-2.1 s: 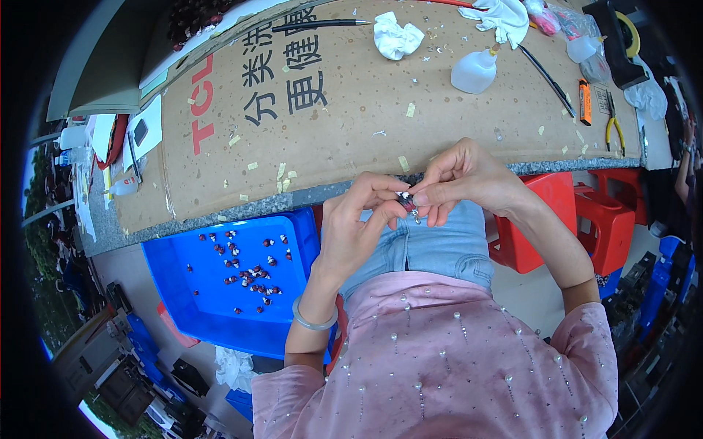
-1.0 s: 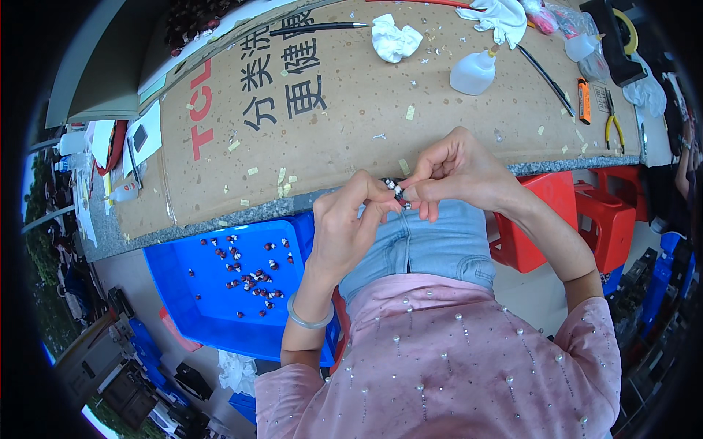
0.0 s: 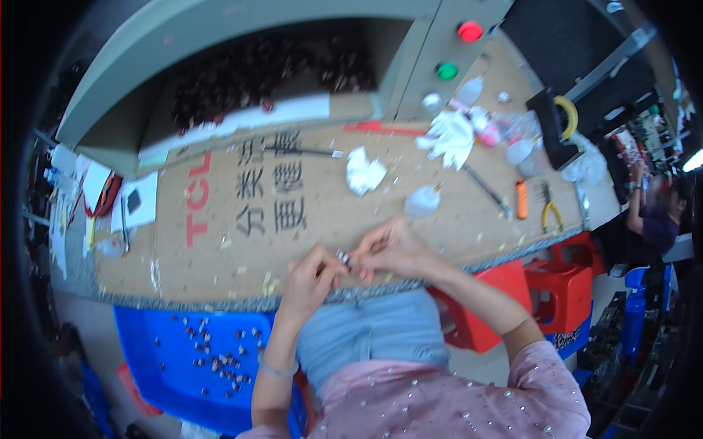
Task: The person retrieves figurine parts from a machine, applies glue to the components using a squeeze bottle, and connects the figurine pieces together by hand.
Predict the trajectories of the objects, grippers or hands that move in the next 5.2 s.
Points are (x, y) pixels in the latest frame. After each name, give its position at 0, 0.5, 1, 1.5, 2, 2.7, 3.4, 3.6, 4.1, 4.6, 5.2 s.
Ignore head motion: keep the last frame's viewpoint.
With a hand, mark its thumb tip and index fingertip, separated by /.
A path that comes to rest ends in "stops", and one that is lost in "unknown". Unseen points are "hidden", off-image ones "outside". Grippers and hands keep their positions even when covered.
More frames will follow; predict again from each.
left hand: (339, 264)/(335, 270) (339, 262)/(334, 264) (335, 262)/(330, 265) (338, 254)/(330, 256) (340, 263)/(342, 247) stops
right hand: (358, 263)/(358, 266) (356, 259)/(360, 260) (353, 265)/(354, 264) (356, 259)/(357, 254) (354, 261)/(362, 261) (354, 259)/(358, 260) (349, 255)/(358, 257) (349, 255)/(358, 257) (353, 257)/(355, 258) (354, 255)/(356, 257) (348, 252)/(353, 256)

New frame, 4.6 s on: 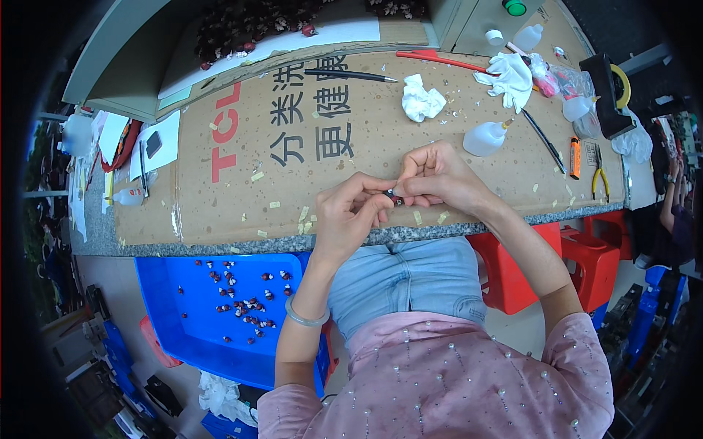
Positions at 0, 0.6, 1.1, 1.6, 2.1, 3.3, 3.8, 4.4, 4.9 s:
small red, black and white figurine: (393, 198) (390, 195) (389, 195) (382, 191) (384, 194) (401, 198) (404, 184) stops
left hand: (386, 196)/(390, 186) (384, 193)/(387, 184) (382, 193)/(386, 183) (372, 188)/(376, 179) (378, 192)/(380, 183) (387, 191)/(392, 184) stops
right hand: (403, 190)/(406, 193) (397, 187)/(403, 191) (400, 191)/(400, 193) (391, 185)/(392, 190) (395, 192)/(397, 194) (405, 187)/(408, 191) (407, 172)/(417, 175) (412, 160)/(422, 167) (409, 158)/(420, 163)

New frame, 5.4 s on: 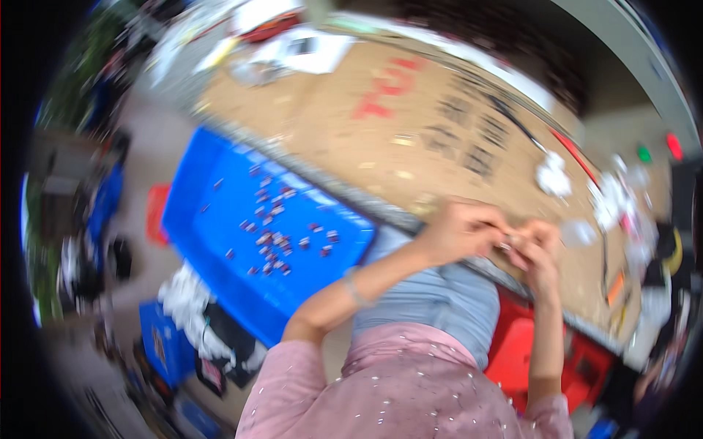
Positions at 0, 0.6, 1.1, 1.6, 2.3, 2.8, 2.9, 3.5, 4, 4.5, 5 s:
small red, black and white figurine: (509, 244) (485, 263) (483, 263) (490, 262) (487, 265) (465, 257) (465, 253) hidden hidden hidden hidden
left hand: (500, 234)/(506, 234) (480, 258)/(483, 252) (474, 262)/(478, 251) (490, 276)/(494, 239) (491, 275)/(492, 246) (474, 270)/(473, 246) (472, 268)/(470, 244) (319, 199)/(316, 184) (486, 19)/(494, 15) (482, 24)/(491, 20) (478, 2)/outside
right hand: (516, 236)/(520, 240) (492, 280)/(494, 262) (475, 280)/(489, 255) (489, 268)/(495, 255) (488, 269)/(496, 250) (490, 250)/(485, 236) (491, 249)/(485, 235) (519, 234)/(519, 224) (511, 232)/(515, 223) (509, 228)/(510, 220) (507, 231)/(506, 223)

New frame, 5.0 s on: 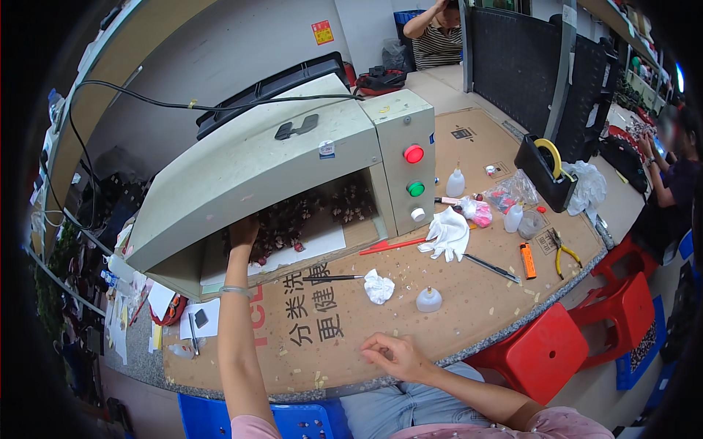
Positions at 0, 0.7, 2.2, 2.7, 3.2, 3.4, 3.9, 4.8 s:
small red, black and white figurine: hidden (280, 320) (376, 349) (375, 363) (368, 359) (367, 360) (367, 360) (361, 363)
translucent squeeze glue bottle with yellow nozzle: (428, 300) (428, 300) (428, 300) (428, 300) (428, 300) (428, 294) (423, 356) (414, 373)
left hand: (254, 212)/(247, 200) (290, 325)/(280, 314) (364, 358)/(357, 343) (373, 366)/(371, 353) (373, 362)/(364, 351) (372, 364)/(364, 354) (370, 365)/(365, 350) (362, 367)/(360, 352)
right hand: (367, 354)/(366, 349) (368, 355)/(366, 351) (378, 357)/(374, 343) (382, 366)/(374, 349) (421, 325)/(445, 290) (421, 302)/(437, 263) (410, 366)/(422, 339) (407, 378)/(406, 358)

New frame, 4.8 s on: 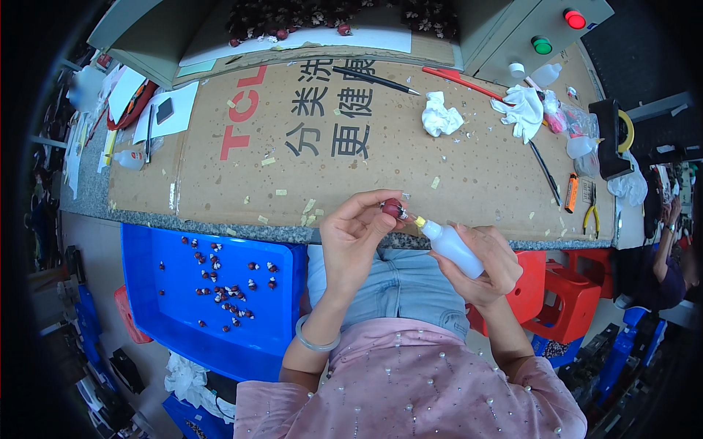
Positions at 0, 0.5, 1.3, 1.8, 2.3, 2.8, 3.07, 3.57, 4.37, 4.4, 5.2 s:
small red, black and white figurine: (393, 209) (387, 208) (384, 217) (388, 217) (395, 234) (402, 236) (408, 240) (402, 231) (398, 226) (398, 226) (391, 226)
translucent squeeze glue bottle with yellow nozzle: (454, 249) (450, 249) (489, 158) stops
left hand: (395, 215)/(395, 192) (391, 213)/(393, 195) (388, 217)/(388, 207) (382, 217)/(391, 205) (402, 228)/(398, 221) (399, 240)/(408, 227) (397, 239)/(417, 234) (382, 220)/(411, 225) (401, 223)/(402, 215) (401, 223)/(402, 215) (384, 223)/(398, 214)
right hand: (440, 252)/(460, 226) (440, 251)/(457, 225) (483, 162)/(496, 140) (475, 162)/(493, 140) (523, 172)/(538, 141) (560, 185)/(552, 156) (559, 184)/(550, 155) (557, 181)/(550, 156) (554, 178)/(549, 156) (554, 178)/(549, 156) (543, 212)/(561, 189)

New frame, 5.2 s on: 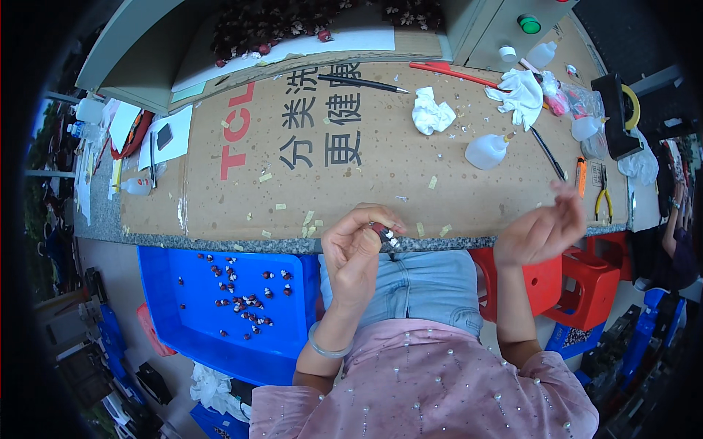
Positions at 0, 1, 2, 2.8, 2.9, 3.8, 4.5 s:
small red, black and white figurine: (383, 234) (400, 241) (403, 237) (396, 226) (396, 226) hidden hidden
left hand: (375, 232)/(391, 220) (400, 239)/(401, 228) (407, 241)/(405, 225) (383, 229)/(383, 211) (380, 222)/(384, 205) (225, 154)/(223, 138) (263, 31)/(262, 16)
right hand: (545, 206)/(565, 179) (421, 233)/(403, 257) (420, 232)/(401, 252) (414, 229)/(397, 247) (414, 229)/(394, 246) (408, 223)/(401, 222) (399, 231)/(396, 225)

